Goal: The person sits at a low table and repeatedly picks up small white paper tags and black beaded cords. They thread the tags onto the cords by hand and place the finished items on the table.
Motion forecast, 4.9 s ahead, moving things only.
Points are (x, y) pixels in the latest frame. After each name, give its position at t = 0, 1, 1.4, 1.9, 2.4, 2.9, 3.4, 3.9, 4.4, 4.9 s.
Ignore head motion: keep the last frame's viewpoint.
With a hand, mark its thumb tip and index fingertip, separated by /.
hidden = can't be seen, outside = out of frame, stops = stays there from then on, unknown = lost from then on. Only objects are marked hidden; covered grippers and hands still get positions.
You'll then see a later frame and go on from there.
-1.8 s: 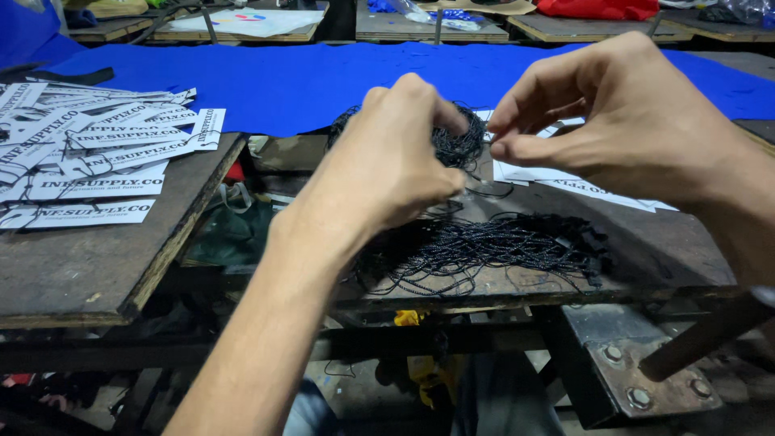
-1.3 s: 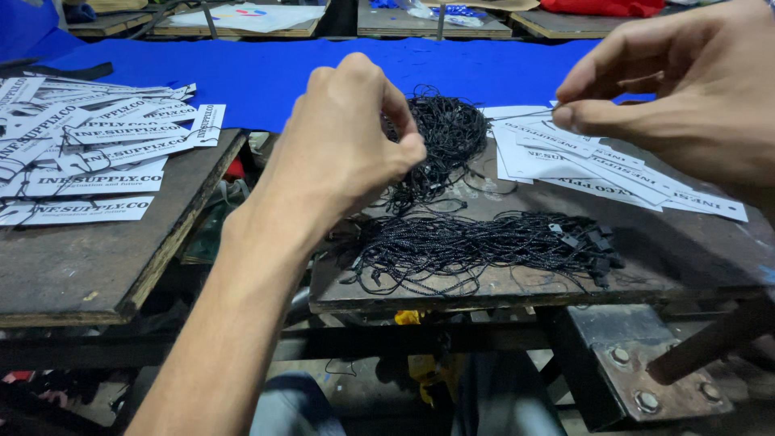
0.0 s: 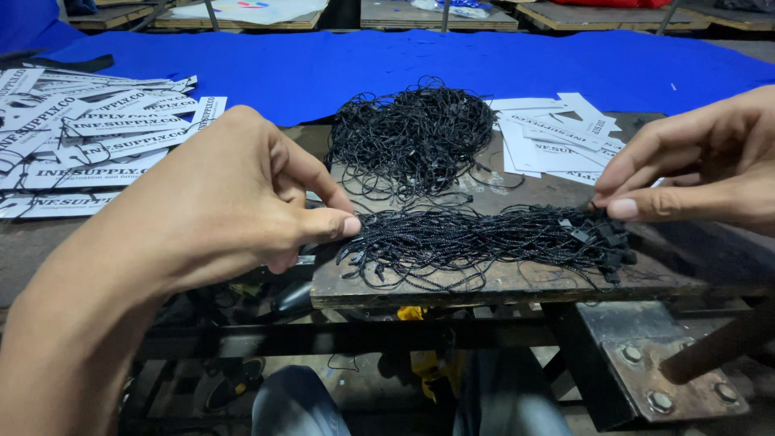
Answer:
black tag cord: hidden (459, 173) (456, 154) (456, 141) (459, 150) (487, 134) (472, 109) (475, 108) (485, 136) (482, 202)
left hand: (360, 227)/(353, 240) (428, 165)/(436, 177) (442, 132)/(445, 164) (462, 127)/(450, 155) (395, 161)/(419, 171) (448, 145)/(465, 160) (402, 99)/(406, 109) (359, 116)/(368, 136) (368, 143)/(352, 190) (365, 219)/(357, 230)
right hand: (609, 213)/(598, 192) (483, 172)/(479, 177) (469, 157)/(466, 153) (460, 146)/(457, 139) (492, 145)/(489, 145) (520, 126)/(514, 125) (537, 127)/(548, 125) (591, 117)/(595, 108) (608, 125)/(602, 135) (601, 205)/(607, 197)

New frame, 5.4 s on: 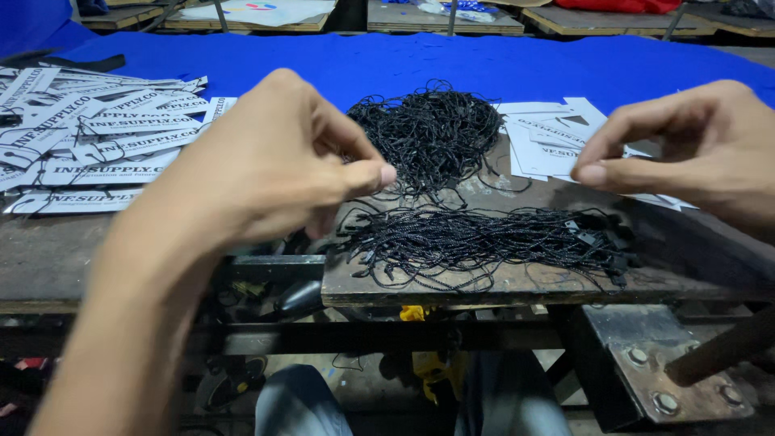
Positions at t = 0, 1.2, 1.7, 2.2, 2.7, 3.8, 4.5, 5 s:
black tag cord: hidden (482, 150) (491, 118) (484, 114) (488, 152) hidden hidden hidden
left hand: (393, 178)/(386, 209) (463, 166)/(478, 123) (421, 131)/(435, 141) (385, 103)/(392, 117) (392, 167)/(378, 194) (408, 146)/(403, 174) (407, 157)/(423, 159) (410, 138)/(418, 152)
right hand: (577, 180)/(577, 182) (486, 158)/(494, 162) (540, 119)/(561, 122) (556, 127)/(576, 127) (589, 152)/(591, 146) (558, 171)/(556, 172) (459, 184)/(456, 187) (435, 195)/(430, 198)

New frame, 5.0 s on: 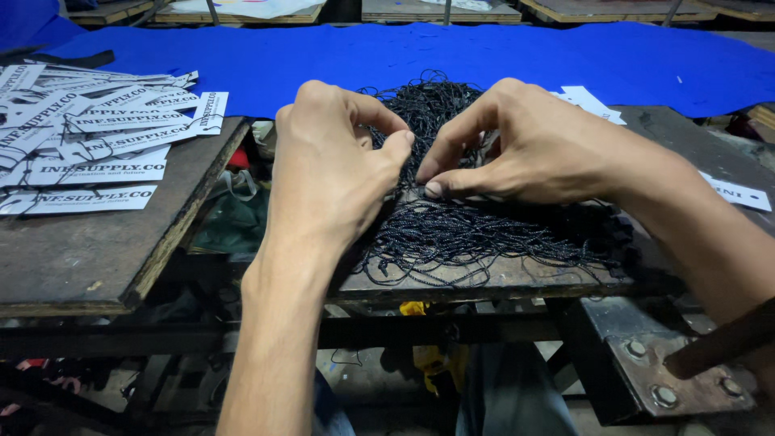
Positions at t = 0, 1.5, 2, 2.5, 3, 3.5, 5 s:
black tag cord: hidden (512, 88) (501, 84) (491, 120) (488, 203) hidden hidden
left hand: (401, 133)/(410, 146) (532, 115)/(526, 122) (430, 116)/(430, 127) (396, 131)/(392, 137) (391, 209)/(384, 221) (386, 166)/(377, 191) (410, 90)/(438, 57)
right hand: (427, 191)/(423, 194) (525, 82)/(525, 73) (570, 70)/(564, 75) (607, 127)/(591, 112) (603, 207)/(583, 203) (595, 184)/(577, 163) (469, 84)/(473, 67)

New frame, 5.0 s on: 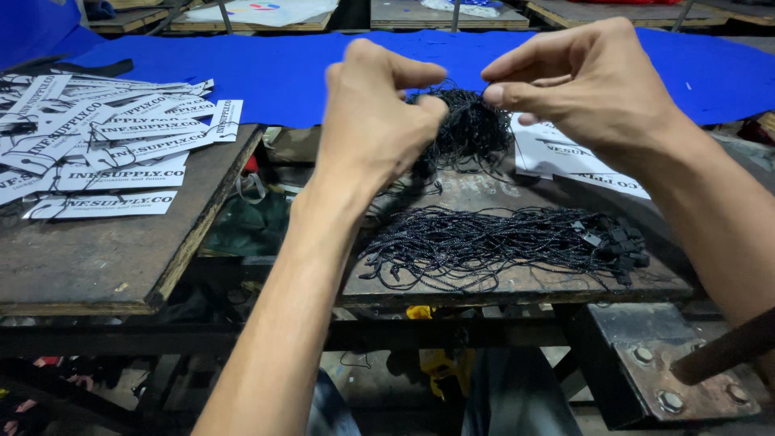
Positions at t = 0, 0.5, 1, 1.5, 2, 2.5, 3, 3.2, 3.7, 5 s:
tangled heap of black cords: (448, 131) (448, 129) (433, 131) (436, 126) (440, 126) (440, 125) (429, 128) (433, 129) (436, 129) (443, 144)
left hand: (422, 103)/(450, 70) (443, 107)/(455, 109) (486, 113)/(484, 107) (468, 158)/(458, 148) (446, 103)/(438, 127) (429, 130)/(440, 102) (474, 124)/(470, 144) (464, 132)/(470, 129) (470, 133)/(479, 106) (476, 109)/(483, 122)
right hand: (480, 96)/(483, 80) (486, 101)/(492, 88) (476, 118)/(481, 109) (478, 108)/(474, 107) (492, 131)/(486, 124) (465, 163)/(460, 160) (476, 125)/(475, 133) (479, 106)/(475, 112) (478, 112)/(480, 97) (548, 64)/(538, 72)

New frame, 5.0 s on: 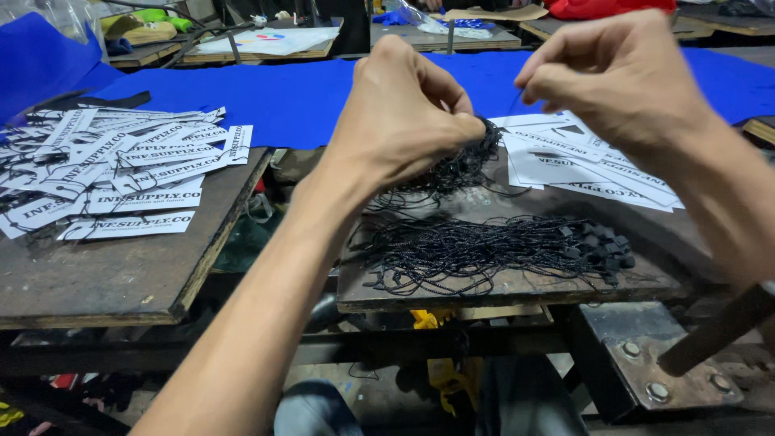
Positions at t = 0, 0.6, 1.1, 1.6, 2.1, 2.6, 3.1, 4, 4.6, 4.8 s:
black tag cord: (499, 119) (491, 104) (484, 91) (509, 104) (483, 214) hidden hidden hidden hidden hidden
black tag cord: hidden hidden hidden hidden hidden hidden (470, 159) (481, 150) (490, 132) (489, 135)
left hand: (464, 128)/(471, 139) (465, 131)/(471, 129) (464, 97)/(460, 118) (447, 148)/(445, 149) (388, 240)/(371, 245) (437, 139)/(415, 182) (465, 148)/(465, 155) (448, 169)/(454, 178) (459, 157)/(447, 171) (428, 163)/(415, 173)
right hand: (528, 86)/(518, 93) (529, 77)/(526, 86) (536, 79)/(532, 91) (590, 70)/(582, 79) (596, 206)/(580, 203) (489, 175)/(486, 180) (475, 167)/(480, 170) (503, 147)/(512, 142) (547, 131)/(551, 124) (562, 133)/(567, 123)

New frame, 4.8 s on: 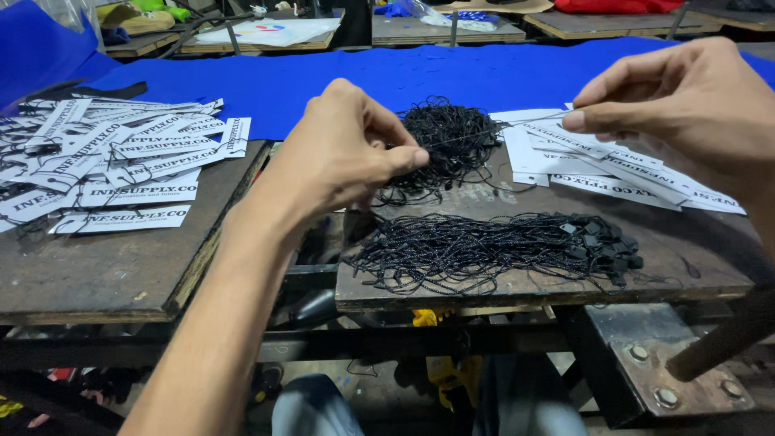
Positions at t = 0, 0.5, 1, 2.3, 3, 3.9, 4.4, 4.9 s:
black tag cord: (494, 130) (486, 140) (495, 207) hidden hidden hidden hidden hidden
tangled heap of black cords: (431, 148) (431, 148) (431, 148) (436, 145) (428, 136) (437, 138) (440, 134) (445, 134)
left hand: (431, 158)/(418, 168) (399, 151)/(386, 167) (388, 224)/(343, 245) (413, 147)/(428, 142) (418, 178)/(420, 187) (416, 164)/(430, 156) (448, 167)/(444, 157) (445, 164)/(417, 123)
right hand: (570, 128)/(576, 118) (591, 156)/(592, 146) (625, 221)/(617, 200) (478, 166)/(462, 144) (450, 177)/(436, 166) (466, 166)/(459, 166) (464, 155)/(455, 160) (464, 169)/(455, 169)

